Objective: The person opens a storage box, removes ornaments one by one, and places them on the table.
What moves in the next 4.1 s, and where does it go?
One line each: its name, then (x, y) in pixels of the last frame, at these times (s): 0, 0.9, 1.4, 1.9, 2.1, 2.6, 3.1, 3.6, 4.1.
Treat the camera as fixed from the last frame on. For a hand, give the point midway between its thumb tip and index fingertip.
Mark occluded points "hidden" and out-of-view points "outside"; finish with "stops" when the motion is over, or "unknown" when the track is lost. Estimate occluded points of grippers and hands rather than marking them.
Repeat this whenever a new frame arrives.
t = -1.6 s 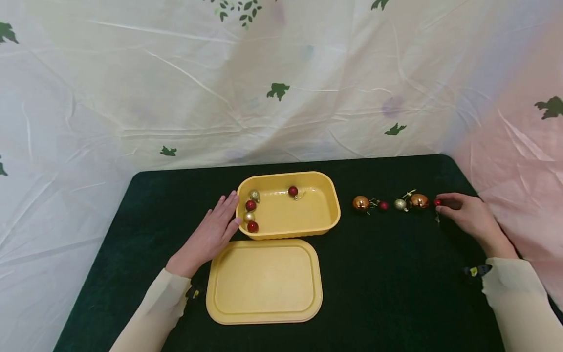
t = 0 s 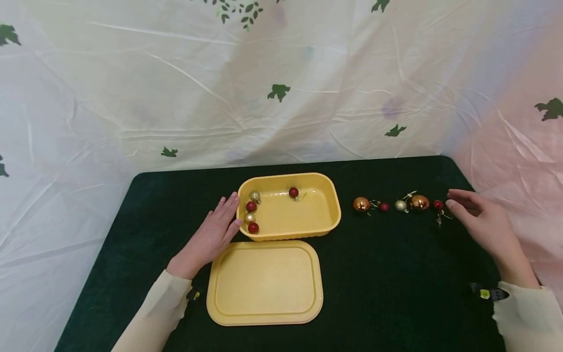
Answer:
right hand: (449, 197) (420, 191) (389, 193) (353, 196) (343, 196) (318, 195) (302, 196) (294, 193) (292, 197)

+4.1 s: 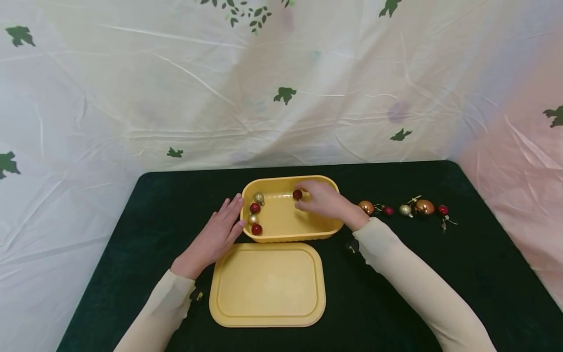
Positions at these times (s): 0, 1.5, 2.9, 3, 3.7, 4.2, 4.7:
small dark red ornament: (297, 195) (292, 205) (286, 214) (286, 214) (286, 209) (295, 202) (316, 195)
right hand: (296, 199) (291, 207) (283, 217) (283, 217) (285, 210) (295, 203) (316, 196)

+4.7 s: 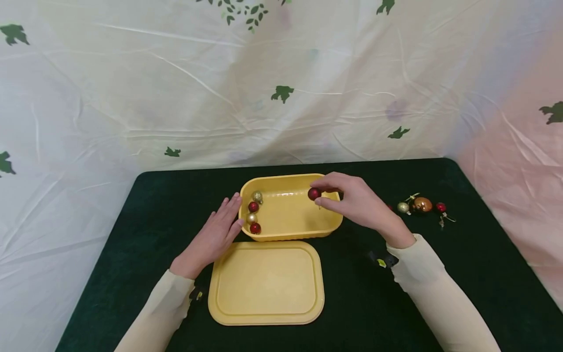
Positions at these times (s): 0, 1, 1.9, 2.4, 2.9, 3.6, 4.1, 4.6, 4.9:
small dark red ornament: (314, 194) (363, 201) (370, 219) (369, 227) (369, 229) hidden hidden (369, 230) (369, 230)
right hand: (314, 195) (362, 201) (370, 219) (369, 227) (369, 229) (358, 216) (307, 215) (268, 217) (258, 219)

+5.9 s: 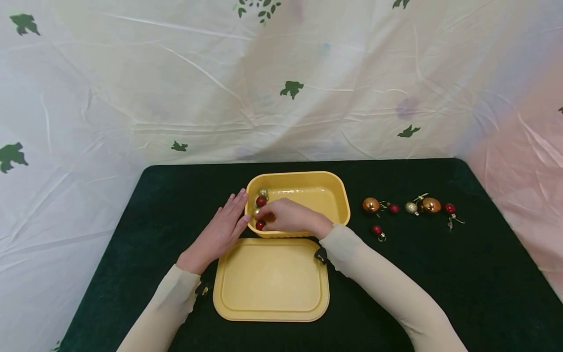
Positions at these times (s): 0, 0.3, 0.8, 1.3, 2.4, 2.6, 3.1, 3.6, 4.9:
small shiny red ornament: (261, 225) (261, 225) (264, 217) (274, 209) (327, 202) (341, 202) (370, 206) (391, 216) (395, 228)
right hand: (259, 225) (259, 226) (262, 218) (274, 209) (327, 203) (341, 203) (370, 206) (392, 215) (395, 227)

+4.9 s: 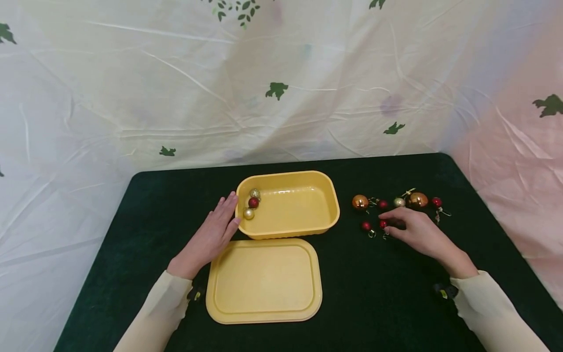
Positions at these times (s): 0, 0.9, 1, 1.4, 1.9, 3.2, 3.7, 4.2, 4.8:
right hand: (384, 223) (397, 209) (397, 207) (385, 202) (352, 199) (265, 209) (253, 212) (249, 213) (248, 218)

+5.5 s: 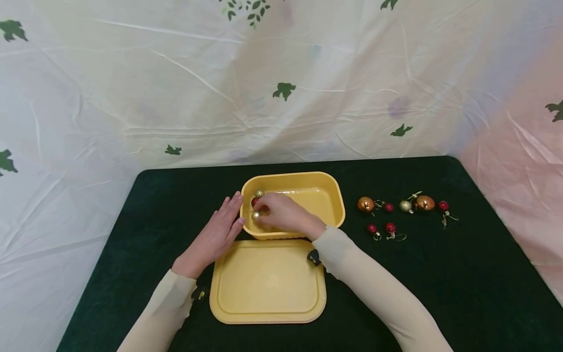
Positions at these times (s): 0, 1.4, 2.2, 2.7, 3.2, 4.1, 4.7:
small pale gold ornament: (257, 216) (296, 200) (344, 197) (375, 200) (403, 202) (416, 221) (410, 227)
right hand: (255, 216) (296, 202) (343, 199) (376, 199) (403, 203) (418, 221) (411, 226)

